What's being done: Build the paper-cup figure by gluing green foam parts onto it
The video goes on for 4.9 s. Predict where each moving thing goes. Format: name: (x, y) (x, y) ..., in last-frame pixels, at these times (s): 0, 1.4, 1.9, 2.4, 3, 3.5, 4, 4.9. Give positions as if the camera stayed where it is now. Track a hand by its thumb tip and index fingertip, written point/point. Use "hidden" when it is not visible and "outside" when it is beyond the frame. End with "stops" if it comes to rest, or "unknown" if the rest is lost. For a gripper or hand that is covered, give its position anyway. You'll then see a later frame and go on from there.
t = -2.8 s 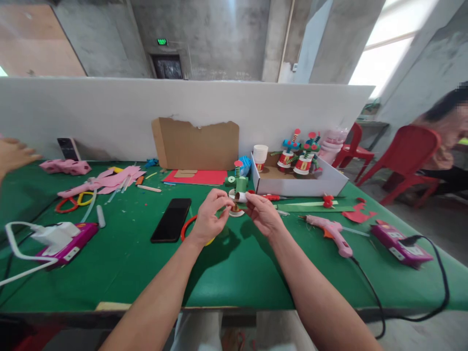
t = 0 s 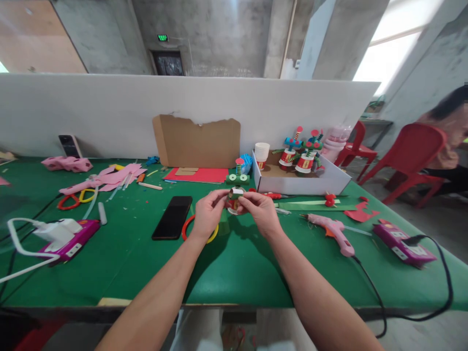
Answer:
small green-and-white rolled strip: (237, 193) (234, 195) (244, 208) stops
pink hot glue gun: (333, 229) (333, 229) (333, 231) (314, 216) (276, 214) (274, 215) stops
left hand: (228, 196)/(230, 192) (234, 201)/(234, 199) (242, 213)/(244, 212) stops
right hand: (238, 197)/(237, 198) (244, 206)/(246, 199) (338, 244)/(338, 238) (311, 230)/(313, 231) (274, 228)/(269, 220) (273, 230)/(267, 220) stops

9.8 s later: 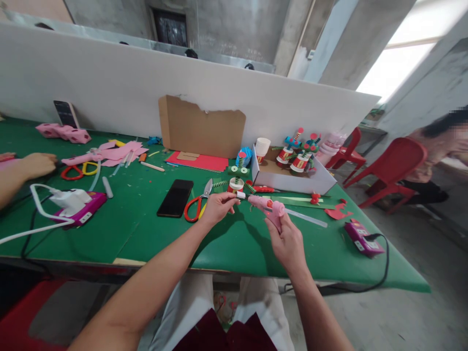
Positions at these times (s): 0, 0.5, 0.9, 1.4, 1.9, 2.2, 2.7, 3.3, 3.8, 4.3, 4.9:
small green-and-white rolled strip: (241, 195) (241, 195) (241, 195) (241, 195) (237, 189) (235, 187) (237, 191) stops
pink hot glue gun: (271, 208) (272, 207) (269, 207) (294, 215) (305, 218) stops
left hand: (237, 199)/(240, 200) (237, 200)/(240, 200) (237, 199)/(240, 200) (239, 200)/(241, 199) (236, 194)/(237, 195) (234, 192)/(234, 192) (236, 195)/(238, 196) stops
right hand: (268, 219)/(267, 211) (269, 219)/(267, 212) (269, 220)/(268, 214) (290, 218)/(294, 226) (270, 197)/(268, 201) (238, 192)/(239, 190) (237, 197)/(240, 196) stops

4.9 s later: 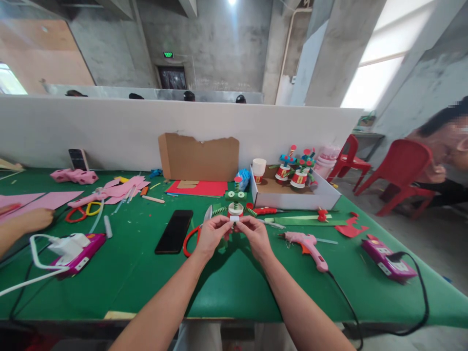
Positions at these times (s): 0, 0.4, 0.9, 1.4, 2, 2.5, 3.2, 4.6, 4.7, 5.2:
small green-and-white rolled strip: (234, 219) (235, 220) (234, 219) (234, 220) (234, 221) (248, 218) (232, 228) (238, 226) stops
left hand: (235, 221)/(232, 224) (235, 222)/(233, 226) (235, 222)/(233, 225) (232, 218)/(232, 229) (234, 222)/(233, 228) (226, 219)/(230, 231) (232, 218)/(225, 226) (234, 224)/(238, 225) (234, 225)/(238, 225) (236, 227)/(242, 226)
right hand: (236, 223)/(237, 224) (235, 221)/(236, 224) (237, 220)/(237, 224) (241, 218)/(236, 223) (236, 221)/(237, 226) (254, 215)/(253, 218) (236, 228)/(239, 232) (239, 221)/(240, 227) stops

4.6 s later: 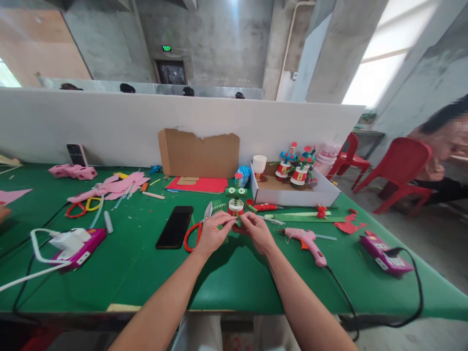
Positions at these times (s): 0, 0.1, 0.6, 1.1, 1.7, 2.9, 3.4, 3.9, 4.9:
right hand: (240, 216)/(240, 223) (240, 216)/(240, 222) (240, 215)/(241, 220) (240, 215)/(242, 220) (239, 219)/(244, 217) (239, 220)/(243, 220) (238, 221)/(244, 214) (277, 229)/(279, 224) (296, 235)/(298, 244)

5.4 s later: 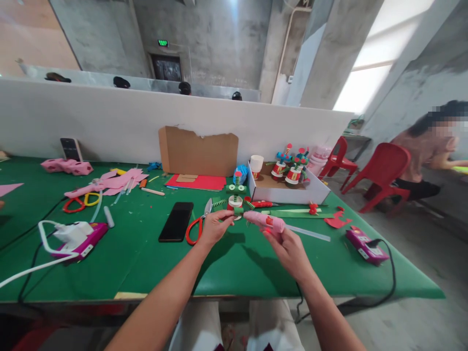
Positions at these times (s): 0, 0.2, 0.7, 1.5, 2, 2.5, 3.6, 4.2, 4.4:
pink hot glue gun: (268, 223) (265, 224) (262, 224) (258, 227) (257, 229) (257, 228) (261, 228) stops
right hand: (263, 232)/(263, 235) (261, 232)/(261, 235) (260, 231)/(259, 236) (257, 233)/(251, 222) (258, 234)/(253, 223) (257, 235)/(253, 224) (260, 236)/(255, 224) stops

